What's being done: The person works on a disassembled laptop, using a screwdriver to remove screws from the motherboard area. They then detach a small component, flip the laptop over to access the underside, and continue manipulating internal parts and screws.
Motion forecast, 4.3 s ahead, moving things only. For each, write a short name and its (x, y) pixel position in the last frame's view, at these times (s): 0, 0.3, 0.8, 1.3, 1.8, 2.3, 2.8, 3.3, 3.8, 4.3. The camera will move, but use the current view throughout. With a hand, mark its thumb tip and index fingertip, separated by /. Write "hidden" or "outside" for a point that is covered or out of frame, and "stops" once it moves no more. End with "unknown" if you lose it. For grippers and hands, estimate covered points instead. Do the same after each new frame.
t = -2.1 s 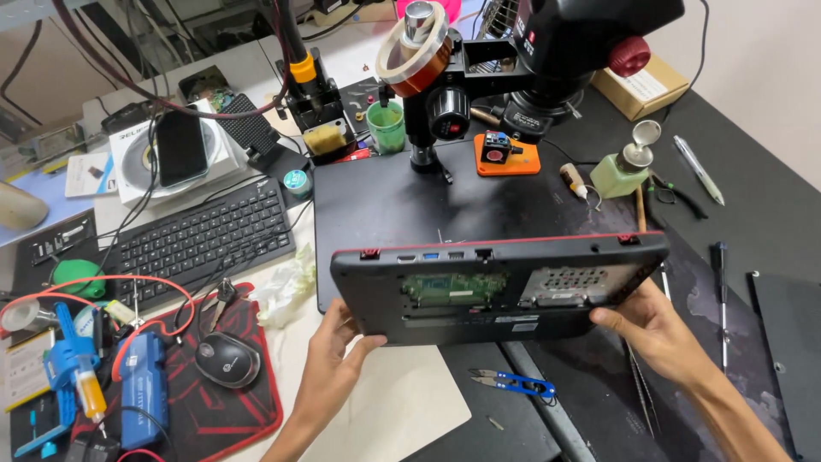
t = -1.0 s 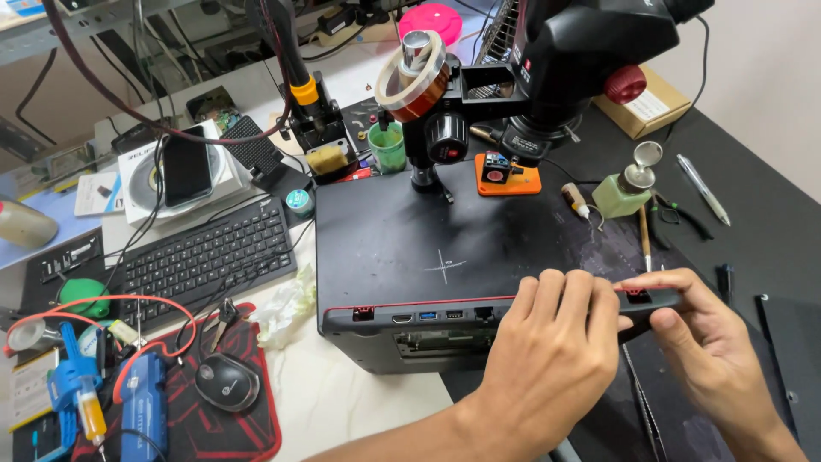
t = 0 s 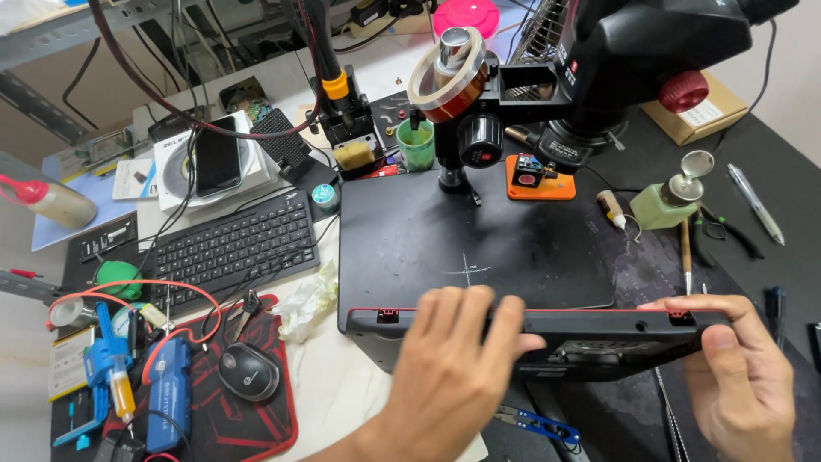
black laptop with red trim: (526, 344) (510, 340) (521, 337) (525, 342) (538, 345) (536, 344) (509, 341) (521, 326) (509, 298) (510, 312)
left hand: (538, 339)/(510, 298) (436, 337)/(424, 296) (385, 350)/(384, 312) (382, 350)/(387, 316) (388, 372)/(394, 343) (387, 365)/(392, 339) (385, 367)/(389, 352) (389, 360)/(389, 340) (409, 303)/(409, 288) (419, 287)/(402, 262)
right hand: (718, 327)/(681, 306) (636, 333)/(639, 290) (444, 355)/(451, 304) (415, 347)/(428, 316) (413, 346)/(425, 311) (477, 353)/(513, 311) (655, 303)/(678, 307) (679, 360)/(654, 303) (605, 364)/(613, 335) (612, 360)/(613, 363)

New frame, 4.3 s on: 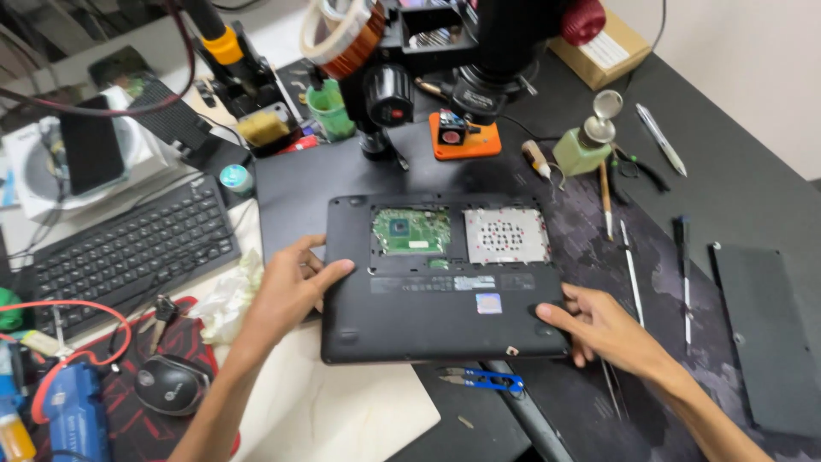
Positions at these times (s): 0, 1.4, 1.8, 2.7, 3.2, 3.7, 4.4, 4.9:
black laptop with red trim: (444, 280) (448, 262) stops
thin metal pry tool: (632, 273) (632, 273) (632, 273) (620, 290) (613, 299) (628, 310) (631, 302) (631, 302)
left hand: (349, 266)/(331, 242) (553, 277)/(540, 241) (584, 296)/(573, 266) (606, 295)/(613, 278) (588, 290)/(606, 279) (487, 283)/(490, 265) (450, 284)/(460, 276) (453, 285)/(459, 271)
right hand: (543, 313)/(546, 316) (684, 267)/(676, 261) (637, 275)/(650, 252) (620, 314)/(627, 296) (622, 322)/(623, 302) (618, 302)/(633, 285) (484, 293)/(481, 271) (485, 294)/(480, 275)

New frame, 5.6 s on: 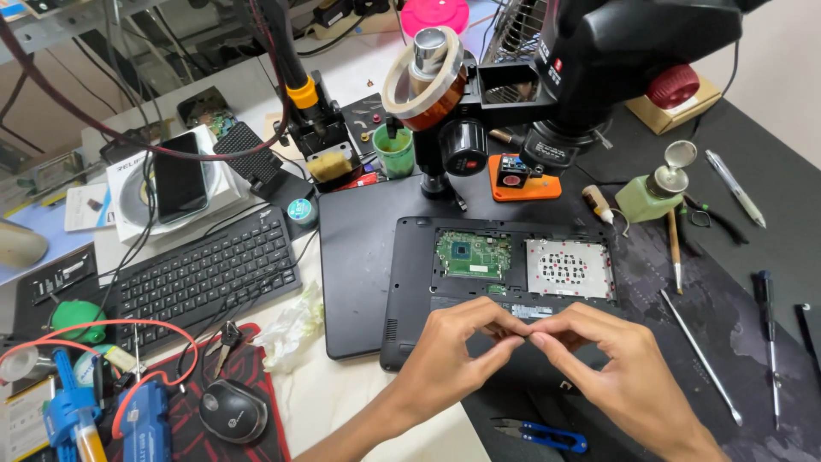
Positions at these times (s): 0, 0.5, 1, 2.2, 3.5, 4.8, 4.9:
black screwdriver with blue cap: (770, 336) (770, 336) (770, 336) (777, 319) (647, 229) (561, 261) (508, 256)
small magnet with screws: (527, 338) hidden hidden (496, 326) stops
left hand: (516, 346)/(522, 328) (498, 349)/(499, 338) (523, 349)/(520, 338) (666, 349)/(670, 336) (503, 263)/(513, 272) (410, 233)/(394, 185) (397, 247)/(378, 198)
right hand: (542, 346)/(535, 324) (538, 337)/(541, 327) (537, 343)/(531, 349) (757, 301)/(791, 288) (691, 231)/(710, 199) (605, 253)/(593, 241) (548, 251)/(560, 221)

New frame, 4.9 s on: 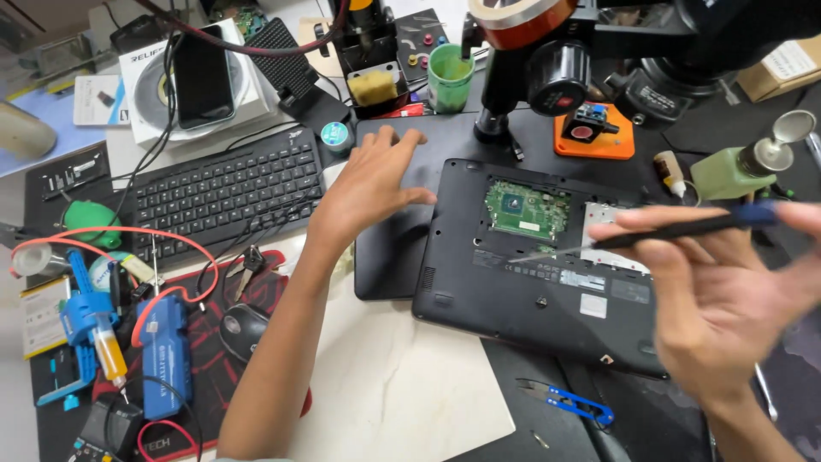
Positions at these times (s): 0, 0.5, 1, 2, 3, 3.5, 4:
black screwdriver with blue cap: (629, 239) (449, 187) (427, 186) (438, 192) (627, 269) (592, 275) (621, 291)
small magnet with screws: (540, 302) (540, 302) (540, 302) (540, 302) hidden hidden (593, 268)
left hand: (439, 200)/(423, 140) (441, 222)/(420, 163) (441, 224)/(423, 162) (442, 226)/(426, 164) (544, 301)/(539, 288) (545, 288)/(538, 271) (578, 272)/(589, 260)
right hand: (653, 236)/(680, 200) (479, 189)/(507, 146) (440, 186)/(468, 145) (456, 189)/(476, 157) (614, 276)/(608, 242) (579, 290)/(580, 260) (613, 276)/(617, 238)

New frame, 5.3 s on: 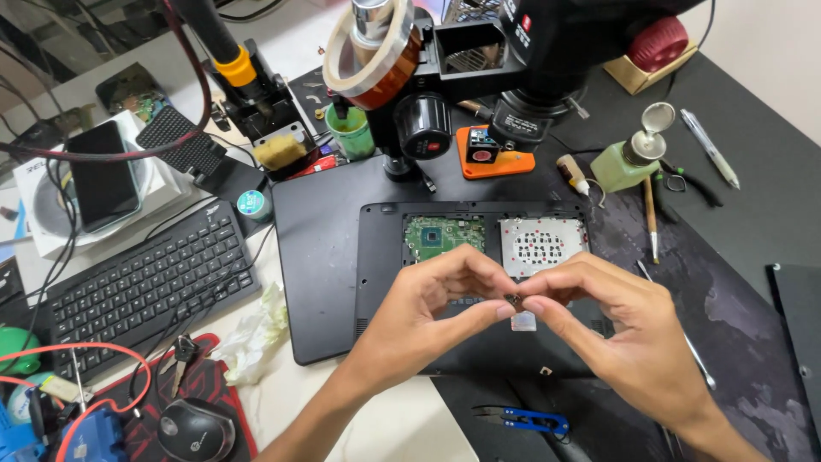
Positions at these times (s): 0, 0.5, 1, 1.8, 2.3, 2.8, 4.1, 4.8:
black screwdriver with blue cap: hidden (581, 333) (581, 333) (581, 333) (581, 333) hidden hidden (524, 300)
small magnet with screws: (516, 302) (539, 325) (542, 324) (540, 325) (534, 317) (525, 315) hidden hidden
left hand: (505, 313)/(511, 291) (516, 331)/(522, 309) (522, 331)/(525, 312) (525, 329)/(527, 312) (522, 324)/(521, 309) (510, 319)/(512, 308) (499, 321)/(498, 307) (494, 300)/(486, 296)
right hand: (537, 309)/(533, 287) (565, 342)/(563, 317) (561, 331)/(565, 311) (555, 327)/(562, 306) (546, 324)/(551, 302) (540, 324)/(537, 300) (523, 311)/(523, 314) (518, 314)/(517, 286)

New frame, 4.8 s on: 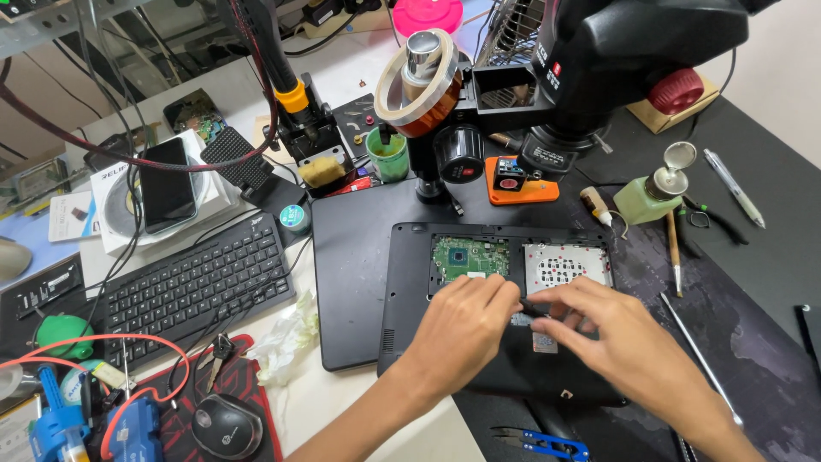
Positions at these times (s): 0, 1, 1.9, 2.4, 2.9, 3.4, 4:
black laptop with red trim: (503, 312) (503, 312) (503, 312) (503, 312) (496, 301) (473, 311) (466, 314)
black screwdriver with blue cap: (541, 313) (671, 280) (666, 281) (680, 266) (744, 202) (727, 213) (685, 233)
left hand: (514, 311)/(506, 307) (509, 294)/(506, 291) (514, 297)/(515, 300) (539, 326)/(535, 278) (574, 249)/(574, 229) (576, 266)/(592, 249) (577, 287)/(595, 270)
right hand: (536, 327)/(535, 301) (711, 284)/(746, 251) (716, 285)/(747, 268) (734, 258)/(734, 232) (760, 199)/outside (732, 213)/outside (666, 243)/(744, 203)

